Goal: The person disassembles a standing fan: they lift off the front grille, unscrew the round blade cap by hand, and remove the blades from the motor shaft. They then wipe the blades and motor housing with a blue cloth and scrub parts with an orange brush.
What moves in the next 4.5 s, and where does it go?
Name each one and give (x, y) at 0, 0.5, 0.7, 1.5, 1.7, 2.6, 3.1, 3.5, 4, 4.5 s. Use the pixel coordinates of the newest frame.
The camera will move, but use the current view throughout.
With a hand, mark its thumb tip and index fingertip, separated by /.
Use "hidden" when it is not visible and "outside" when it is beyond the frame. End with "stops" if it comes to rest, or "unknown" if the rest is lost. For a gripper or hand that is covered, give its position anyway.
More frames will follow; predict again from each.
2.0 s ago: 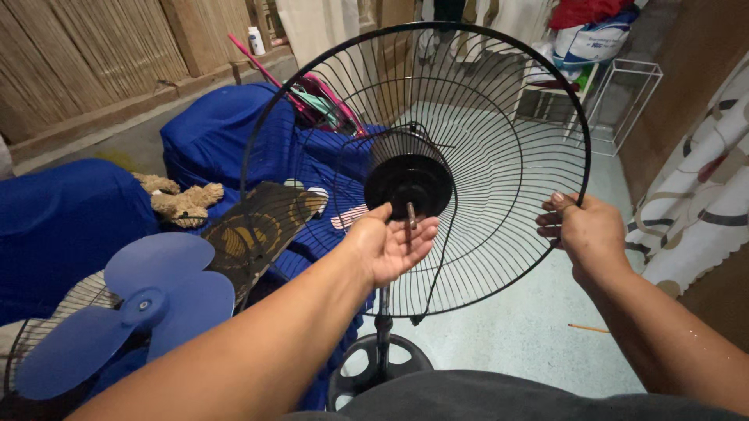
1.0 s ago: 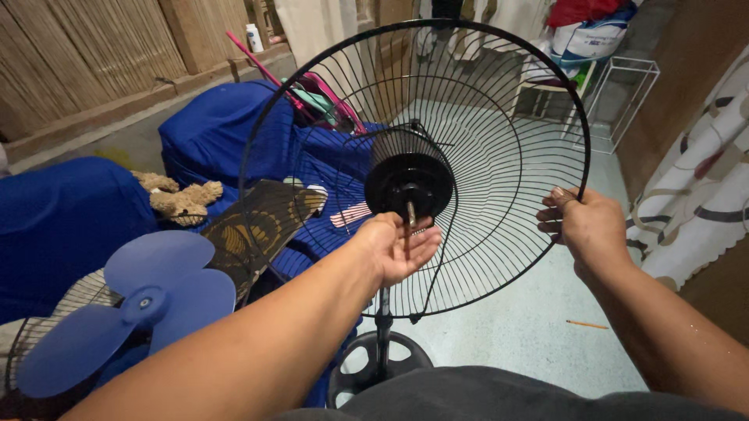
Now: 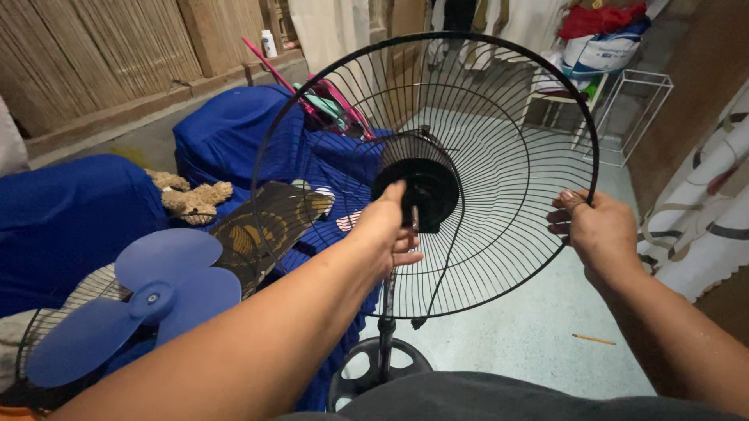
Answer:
left hand: (401, 189)/(414, 215) (409, 195)/(423, 226) (399, 216)/(428, 229) (398, 205)/(438, 223) (397, 212)/(421, 230) (411, 189)/(420, 217) (395, 206)/(438, 221) (408, 190)/(424, 214) (407, 194)/(415, 218) (395, 209)/(420, 229)

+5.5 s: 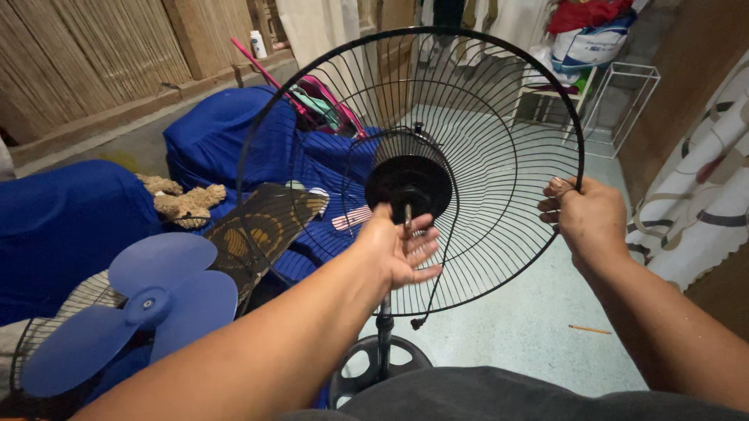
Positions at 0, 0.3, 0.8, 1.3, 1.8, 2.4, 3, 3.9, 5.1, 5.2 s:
black wire rear fan grille: (410, 174) (410, 175) (408, 172) (410, 173) (410, 173) (409, 174) (409, 182) (332, 227) (149, 310) (144, 311)
round black grille lock nut: (407, 202) (408, 203) (407, 204) (407, 201) (407, 203) (407, 207) (412, 226) (289, 269) outside outside
left hand: (394, 204)/(427, 223) (387, 212)/(411, 229) (394, 194)/(424, 220) (398, 192)/(407, 214) (396, 228)/(404, 229) (400, 218)/(405, 224) (407, 211)/(418, 232) (318, 261)/(335, 283) (102, 330)/(117, 333) (109, 328)/(123, 331)
right hand: (552, 180)/(547, 191) (553, 183)/(548, 192) (553, 179)/(547, 187) (552, 181)/(547, 191) (556, 181)/(548, 191) (553, 180)/(548, 190) (562, 192)/(554, 201) (505, 202)/(510, 216) (269, 282)/(271, 297) (266, 284)/(267, 301)

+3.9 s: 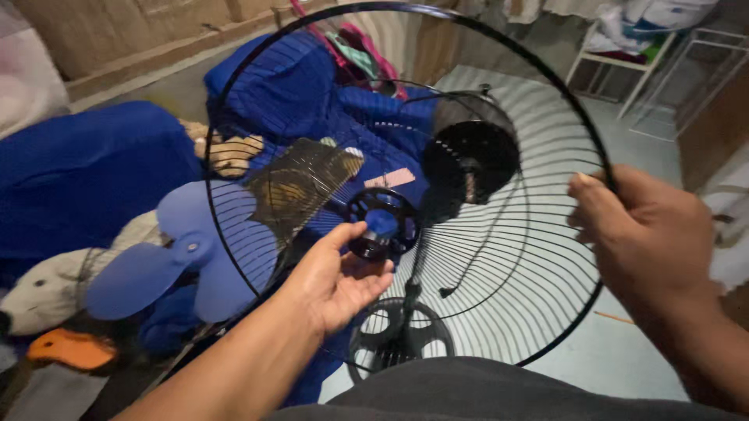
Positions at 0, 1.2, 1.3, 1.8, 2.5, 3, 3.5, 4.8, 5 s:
black wire rear fan grille: (404, 196) (203, 254) (200, 255) (190, 245) stops
round black grille lock nut: (372, 243) (156, 271) (159, 270) (201, 248) (183, 252) (166, 216) stops
blue cleaning cloth: (171, 320) (171, 320) (171, 320) (171, 320) (171, 320) (171, 320) (179, 316) (97, 292) (163, 263)
left hand: (360, 225)/(374, 247) (151, 266)/(163, 271) (157, 266)/(168, 270) (200, 241)/(206, 245) (193, 256)/(199, 260) (166, 312)/(160, 333) (183, 335)/(170, 337) (58, 278)/(87, 273) (152, 245)/(174, 246)
right hand: (580, 183)/(580, 198) (303, 238)/(304, 253) (300, 240)/(300, 256) (336, 258)/(329, 275) (348, 292)/(338, 308) (295, 294)/(291, 309) (257, 265)/(250, 289) (251, 290)/(268, 321) (195, 262)/(213, 241)

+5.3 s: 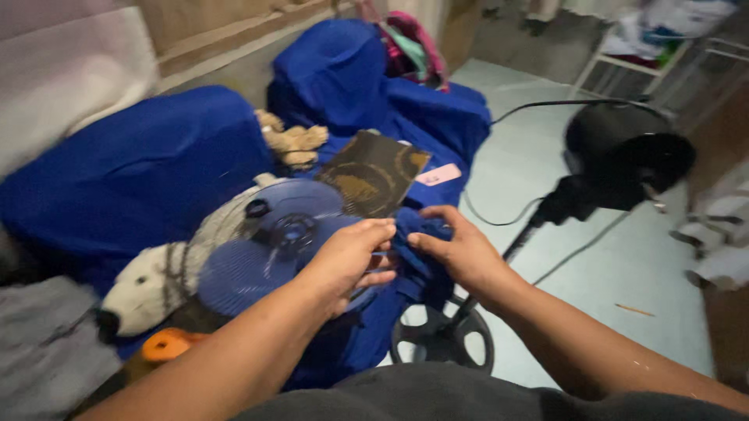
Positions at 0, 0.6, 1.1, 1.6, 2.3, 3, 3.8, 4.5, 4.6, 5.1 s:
blue cleaning cloth: (418, 248) (467, 295) (364, 282) (332, 269) (353, 256) (353, 256) (353, 256) (331, 256) (357, 230) (372, 182)
orange scrub brush: (174, 345) (174, 345) (189, 351) (108, 331) (572, 213) (713, 142) (652, 125) (429, 226) (408, 225) (391, 178)
left hand: (388, 230)/(396, 230) (174, 287)/(167, 280) (195, 353)/(200, 332) (195, 272)/(230, 296) (540, 191)/(540, 201) (645, 134)/(631, 118) (460, 209)/(441, 193) (331, 228)/(336, 236) (361, 219)/(360, 221) (371, 185)/(381, 183)
right hand: (413, 239)/(424, 218) (456, 268)/(457, 261) (347, 264)/(347, 251) (333, 248)/(337, 239) (541, 225)/(556, 199) (742, 138)/(711, 128) (669, 124)/(637, 111) (421, 217)/(409, 219) (401, 217)/(394, 219) (392, 179)/(387, 183)

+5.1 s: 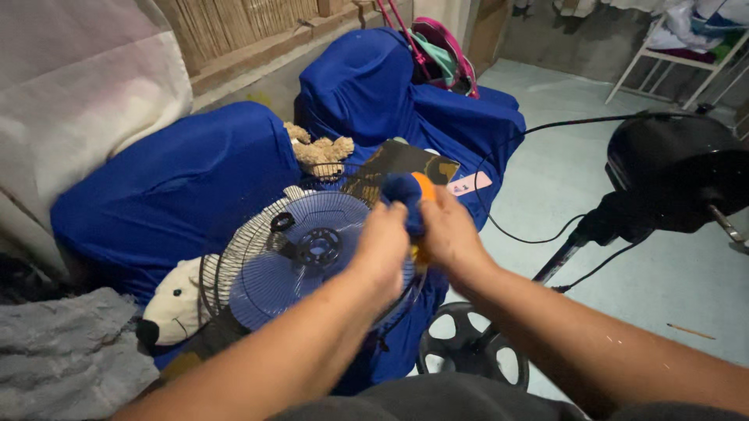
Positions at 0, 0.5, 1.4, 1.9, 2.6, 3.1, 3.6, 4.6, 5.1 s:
blue cleaning cloth: (403, 201) (436, 219) (682, 99) (696, 115) (692, 117) (694, 116) (688, 113) (694, 115) (686, 117)
orange scrub brush: (424, 205) (480, 265) outside (731, 203) (711, 220) (655, 240) (610, 240) (746, 213) outside
left hand: (402, 204)/(412, 201) (434, 200)/(461, 207) (637, 109)/(692, 71) (650, 141)/(706, 128) (696, 151)/(692, 130) (707, 150)/(701, 127) (705, 153)/(700, 130) (707, 152)/(704, 128) (702, 154)/(696, 131)
right hand: (424, 197)/(418, 200) (477, 259)/(472, 228) outside (720, 241)/outside (691, 238)/(732, 217) (646, 236)/(665, 242) (612, 240)/(609, 247) (735, 244)/outside outside

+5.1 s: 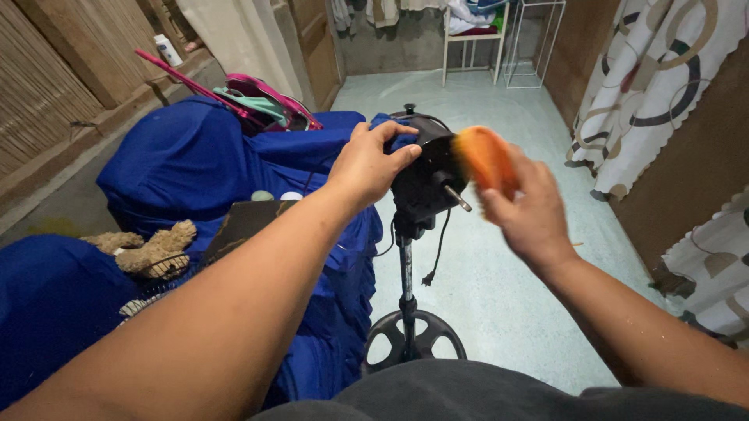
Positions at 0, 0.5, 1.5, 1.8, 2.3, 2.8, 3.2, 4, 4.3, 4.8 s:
blue cleaning cloth: (387, 129) (384, 120) (410, 107) (414, 108) (410, 109) (410, 109) (409, 110) (410, 112) (404, 112) (398, 115)
orange scrub brush: (487, 167) (502, 182) (440, 236) (463, 238) (488, 204) (474, 175) (466, 159) (484, 171) (485, 217) (489, 218)
left hand: (416, 151)/(410, 132) (409, 134)/(407, 117) (431, 125)/(432, 120) (434, 130)/(436, 122) (429, 132)/(433, 121) (430, 131)/(433, 120) (430, 131)/(432, 119) (433, 131)/(432, 122) (426, 132)/(426, 123) (421, 130)/(416, 123)
right hand: (484, 195)/(504, 143) (495, 197)/(520, 157) (421, 245)/(457, 228) (458, 250)/(469, 212) (494, 212)/(491, 191) (487, 200)/(483, 181) (487, 192)/(484, 154) (483, 204)/(501, 149) (476, 241)/(492, 190) (482, 235)/(497, 184)

